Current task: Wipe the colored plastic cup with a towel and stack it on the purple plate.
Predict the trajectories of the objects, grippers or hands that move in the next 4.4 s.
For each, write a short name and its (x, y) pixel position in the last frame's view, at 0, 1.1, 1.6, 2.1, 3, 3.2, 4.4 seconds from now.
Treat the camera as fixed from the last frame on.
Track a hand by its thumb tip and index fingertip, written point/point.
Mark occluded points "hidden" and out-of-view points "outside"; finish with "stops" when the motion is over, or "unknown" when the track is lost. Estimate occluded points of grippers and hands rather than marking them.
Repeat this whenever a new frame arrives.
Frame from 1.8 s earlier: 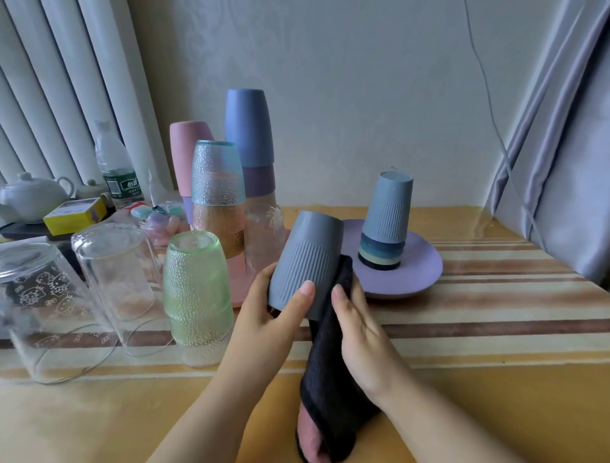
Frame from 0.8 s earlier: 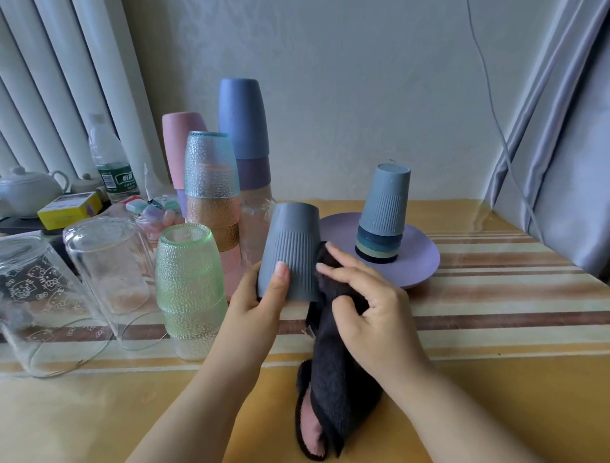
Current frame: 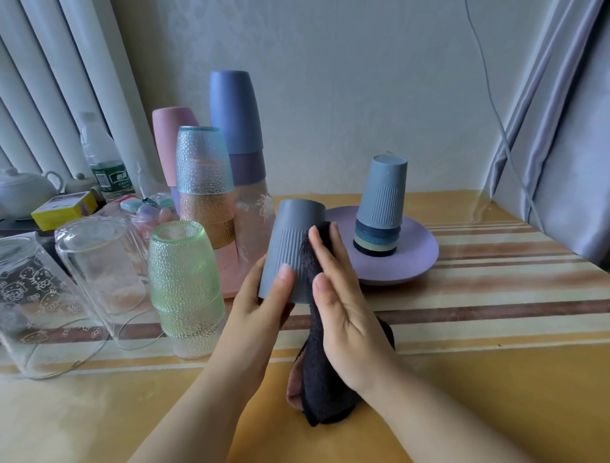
gray ribbed plastic cup: (293, 250) (272, 232) (292, 242) (313, 260) (328, 269) (333, 265) (316, 262)
black and pink towel: (329, 348) (358, 324) (356, 322) (374, 327) (362, 323) (359, 338) (355, 331)
left hand: (295, 262)/(297, 249) (270, 266)/(271, 250) (290, 271)/(286, 252) (317, 285)/(308, 266) (333, 292)/(336, 276) (309, 286)/(328, 265) (303, 274)/(326, 265)
right hand: (316, 273)/(307, 229) (373, 284)/(343, 265) (353, 270)/(368, 242) (366, 276)/(364, 249) (368, 228)/(357, 199) (376, 235)/(336, 228) (349, 250)/(326, 226)

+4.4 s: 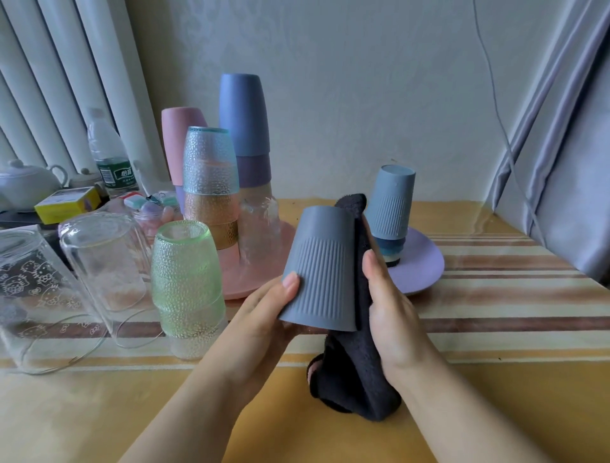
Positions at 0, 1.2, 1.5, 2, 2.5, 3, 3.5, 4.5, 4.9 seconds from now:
gray ribbed plastic cup: (321, 267) (326, 315) (308, 280) (284, 274) (291, 290) (290, 297) stops
light blue ribbed plastic cup: (391, 201) (391, 201) (391, 201) (391, 201) (391, 201) (391, 201) (394, 198) (399, 179) (401, 145)
black and pink towel: (357, 339) (368, 350) (350, 350) (371, 339) (373, 336) (378, 339) (398, 337) stops
left hand: (308, 279)/(330, 271) (320, 318)/(333, 326) (311, 288)/(325, 293) (310, 295)/(270, 265) (311, 313)/(265, 266) (361, 290)/(354, 266) (418, 222)/(378, 204) (419, 207)/(384, 183) (426, 177)/(382, 151)
right hand: (355, 257)/(332, 231) (361, 257)/(335, 255) (348, 261)/(334, 249) (394, 243)/(380, 241) (398, 245)/(382, 251) (417, 248)/(400, 262) (449, 253)/(438, 264) (446, 252)/(443, 273) (447, 251)/(436, 260)

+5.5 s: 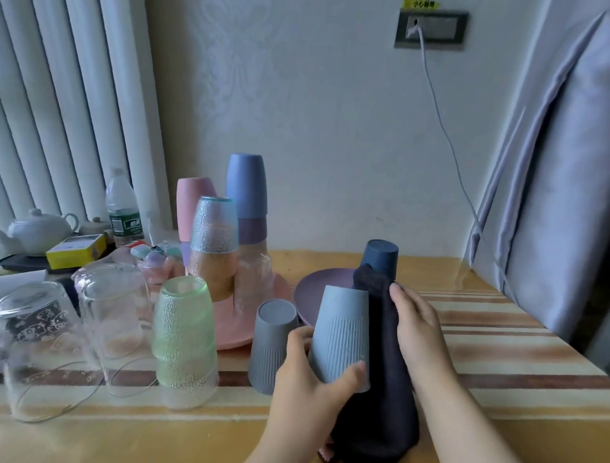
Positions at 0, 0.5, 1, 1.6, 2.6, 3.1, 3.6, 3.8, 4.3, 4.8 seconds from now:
light blue ribbed plastic cup: (341, 336) (322, 337) (344, 349) (341, 332) (354, 331) (352, 350) (362, 341) (356, 341) (339, 326) (359, 335)
black and pink towel: (381, 382) (342, 349) (364, 410) (363, 416) (371, 427) (370, 433) (373, 438) (372, 434) (366, 427) (373, 427)
left hand: (364, 366)/(325, 336) (346, 357)/(334, 323) (352, 370)/(350, 341) (334, 350)/(323, 328) (324, 341)/(331, 335) (361, 370)/(357, 364) (342, 344)/(335, 353) (362, 368)/(341, 347) (353, 353)/(337, 343) (344, 350)/(341, 340)
right hand: (389, 285)/(375, 285) (334, 352)/(336, 303) (380, 321)/(374, 289) (377, 327)/(362, 316) (384, 324)/(367, 307) (388, 319)/(380, 294) (391, 317)/(371, 315) (392, 317)/(379, 301) (370, 326)/(359, 303) (392, 317)/(382, 295)

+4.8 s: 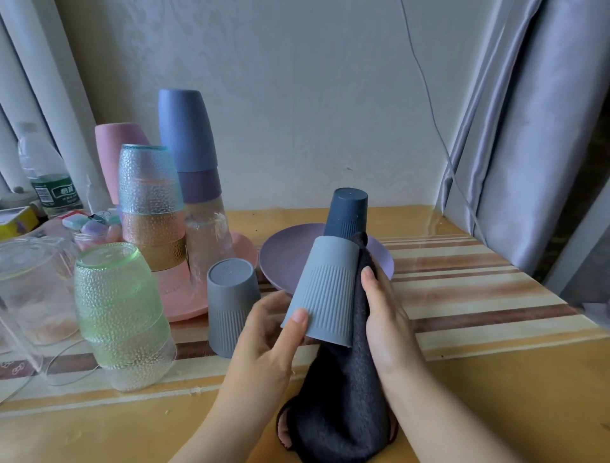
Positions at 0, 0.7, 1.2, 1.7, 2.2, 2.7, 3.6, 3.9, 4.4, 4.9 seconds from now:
light blue ribbed plastic cup: (324, 290) (311, 286) (303, 293) (306, 298) (302, 298) (188, 232) (233, 286) stops
black and pink towel: (343, 382) (332, 377) (328, 380) (332, 390) (331, 389) (331, 385) (335, 383) (364, 365) stops
left hand: (306, 308)/(306, 297) (307, 302)/(322, 301) (321, 328)/(308, 298) (299, 310)/(322, 308) (329, 342)/(306, 310) (229, 275)/(189, 248) (252, 305)/(219, 274) (331, 283)/(310, 258) (366, 258)/(334, 232) (368, 255)/(333, 236)
right hand: (361, 267)/(349, 245) (340, 282)/(318, 288) (338, 282)/(335, 250) (336, 279)/(319, 275) (341, 278)/(325, 272) (332, 281)/(314, 277) (350, 273)/(334, 269) (398, 261)/(395, 262) (409, 262)/(405, 263) (406, 262)/(402, 262)

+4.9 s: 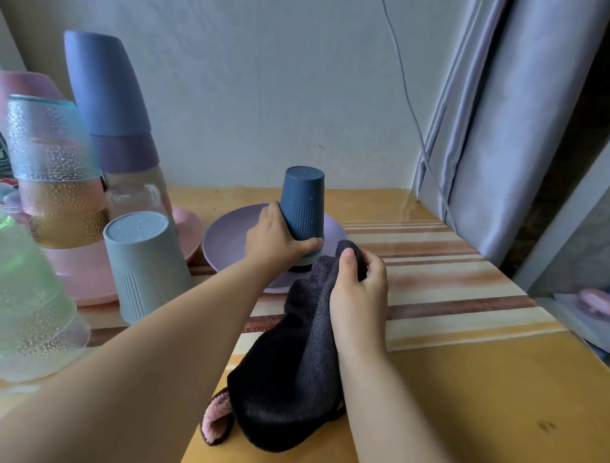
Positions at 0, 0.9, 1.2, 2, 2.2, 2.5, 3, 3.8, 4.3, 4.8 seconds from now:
dark blue ribbed plastic cup: (303, 204) (304, 146) (234, 237) (214, 276) (225, 269) (215, 269) (245, 288) (233, 292) (252, 279) (235, 308)
black and pink towel: (294, 358) (292, 356) (283, 353) (252, 386) (249, 390) (233, 392) (269, 391) (263, 391) (270, 391) (261, 402)
left hand: (321, 238)/(286, 216) (333, 191)/(293, 159) (268, 278)/(224, 240) (194, 322)/(229, 295) (210, 301)/(213, 292) (240, 310)/(217, 275) (213, 320)/(250, 306) (236, 329)/(248, 310) (204, 293)/(225, 295) (238, 338)/(250, 308)
right hand: (350, 246)/(348, 246) (346, 246)/(344, 247) (324, 233)/(318, 225) (262, 262)/(241, 258) (271, 256)/(254, 250) (256, 271)/(268, 228) (300, 249)/(272, 254) (299, 251)/(282, 239) (309, 245)/(290, 250) (297, 245)/(275, 239)

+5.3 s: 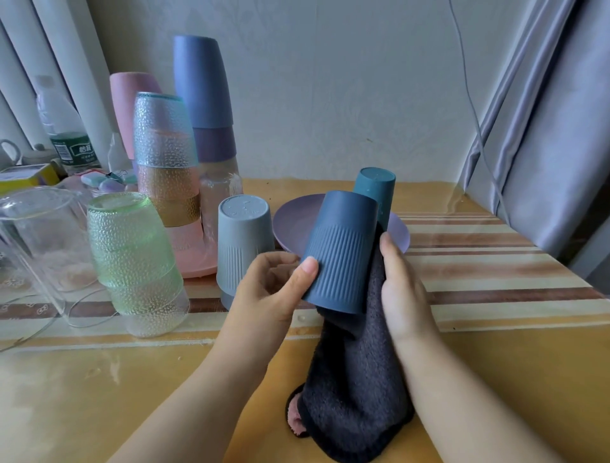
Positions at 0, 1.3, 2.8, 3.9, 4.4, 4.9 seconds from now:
dark blue ribbed plastic cup: (339, 251) (331, 264) (337, 262) (329, 266) (325, 268) (330, 264)
left hand: (320, 255)/(311, 262) (336, 280)/(329, 267) (323, 283)/(344, 286) (333, 287)/(324, 296) (355, 304)/(328, 285) (322, 286)/(331, 267)
right hand: (375, 233)/(351, 231) (374, 235)/(357, 213) (372, 235)/(349, 241) (368, 237)/(348, 227) (370, 238)/(357, 214) (363, 239)/(337, 247)

